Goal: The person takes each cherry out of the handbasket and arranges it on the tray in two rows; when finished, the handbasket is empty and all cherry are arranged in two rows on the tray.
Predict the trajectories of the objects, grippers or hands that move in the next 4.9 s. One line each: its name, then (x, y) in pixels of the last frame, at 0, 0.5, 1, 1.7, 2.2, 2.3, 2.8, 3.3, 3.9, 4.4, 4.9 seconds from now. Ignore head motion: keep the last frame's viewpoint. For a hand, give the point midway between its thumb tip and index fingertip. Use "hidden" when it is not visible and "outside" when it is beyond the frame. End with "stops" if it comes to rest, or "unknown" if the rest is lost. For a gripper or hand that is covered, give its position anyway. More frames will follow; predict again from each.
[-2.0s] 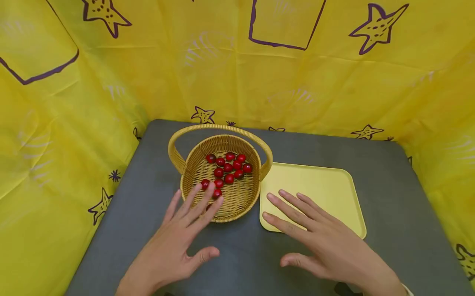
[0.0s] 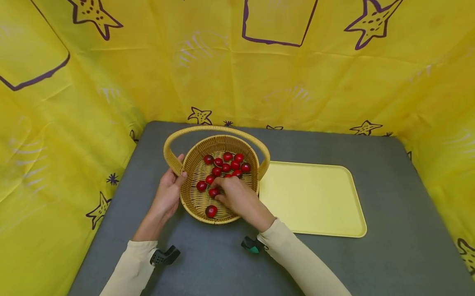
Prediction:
red cherry: (213, 192) (214, 193) (251, 170) (278, 165) (271, 172) stops
right hand: (209, 195) (208, 196) (250, 176) (277, 167) (270, 173) (270, 173) (270, 172) (292, 161) (220, 183) (220, 185) (221, 178)

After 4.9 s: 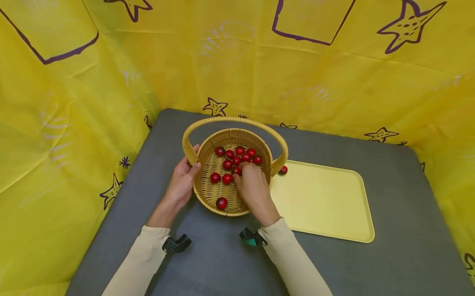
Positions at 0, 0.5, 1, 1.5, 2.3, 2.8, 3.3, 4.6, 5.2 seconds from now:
red cherry: (237, 171) (231, 171) (230, 169) (232, 180) (309, 184) (300, 172) (296, 170) stops
right hand: (234, 172) (229, 171) (226, 170) (227, 183) (308, 189) (300, 175) (297, 173) (302, 169) (255, 181)

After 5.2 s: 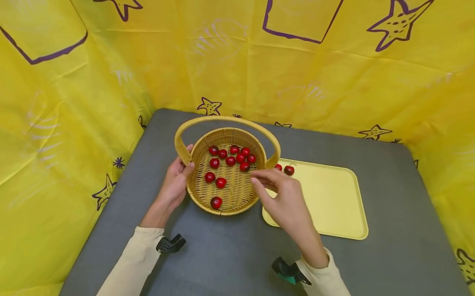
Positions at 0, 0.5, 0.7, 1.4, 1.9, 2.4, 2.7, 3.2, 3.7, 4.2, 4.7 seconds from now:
red cherry: (220, 183) (220, 183) (220, 180) (213, 178) (213, 177) (212, 175) (218, 167) (265, 175) (303, 169) (307, 172) (303, 171)
right hand: (248, 179) (215, 189) (216, 189) (207, 183) (206, 181) (208, 175) (215, 170) (268, 182) (306, 176) (308, 175) (304, 174)

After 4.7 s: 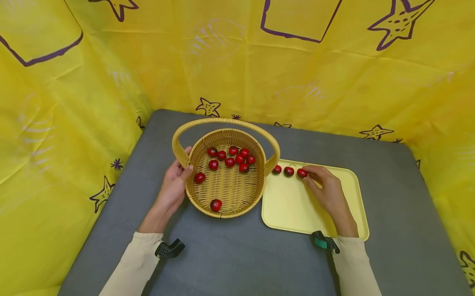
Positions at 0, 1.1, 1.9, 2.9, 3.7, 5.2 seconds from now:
red cherry: (214, 165) (214, 165) (214, 165) (214, 165) (204, 160) (210, 172)
right hand: (303, 176) (304, 176) (293, 170) (218, 171) (198, 164) (207, 175)

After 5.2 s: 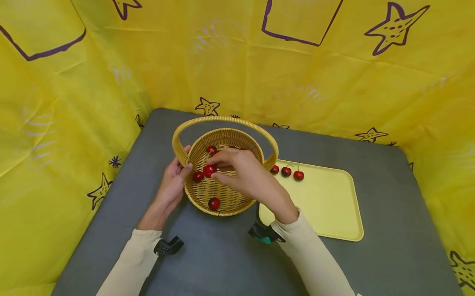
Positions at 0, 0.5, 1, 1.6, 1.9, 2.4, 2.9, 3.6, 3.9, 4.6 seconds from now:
red cherry: (210, 170) (286, 170) (316, 172) (314, 174) (312, 175) (310, 175) (310, 176) (308, 176) (308, 176) hidden
right hand: (206, 172) (288, 176) (319, 175) (316, 175) (314, 176) (312, 177) (312, 177) (311, 177) (311, 174) (298, 161)

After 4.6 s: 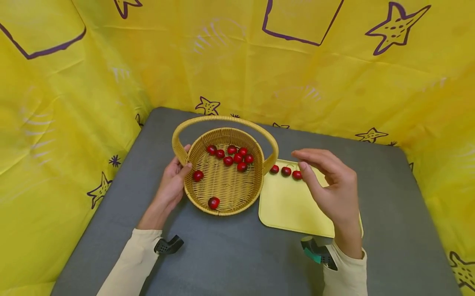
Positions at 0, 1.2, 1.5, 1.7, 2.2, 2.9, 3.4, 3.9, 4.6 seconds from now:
red cherry: (228, 161) (228, 161) (228, 161) (227, 161) (223, 161) (220, 161) (217, 164) (235, 178) (319, 171)
right hand: (297, 162) (228, 159) (225, 160) (220, 160) (216, 165) (214, 167) (213, 171) (230, 186) (319, 176)

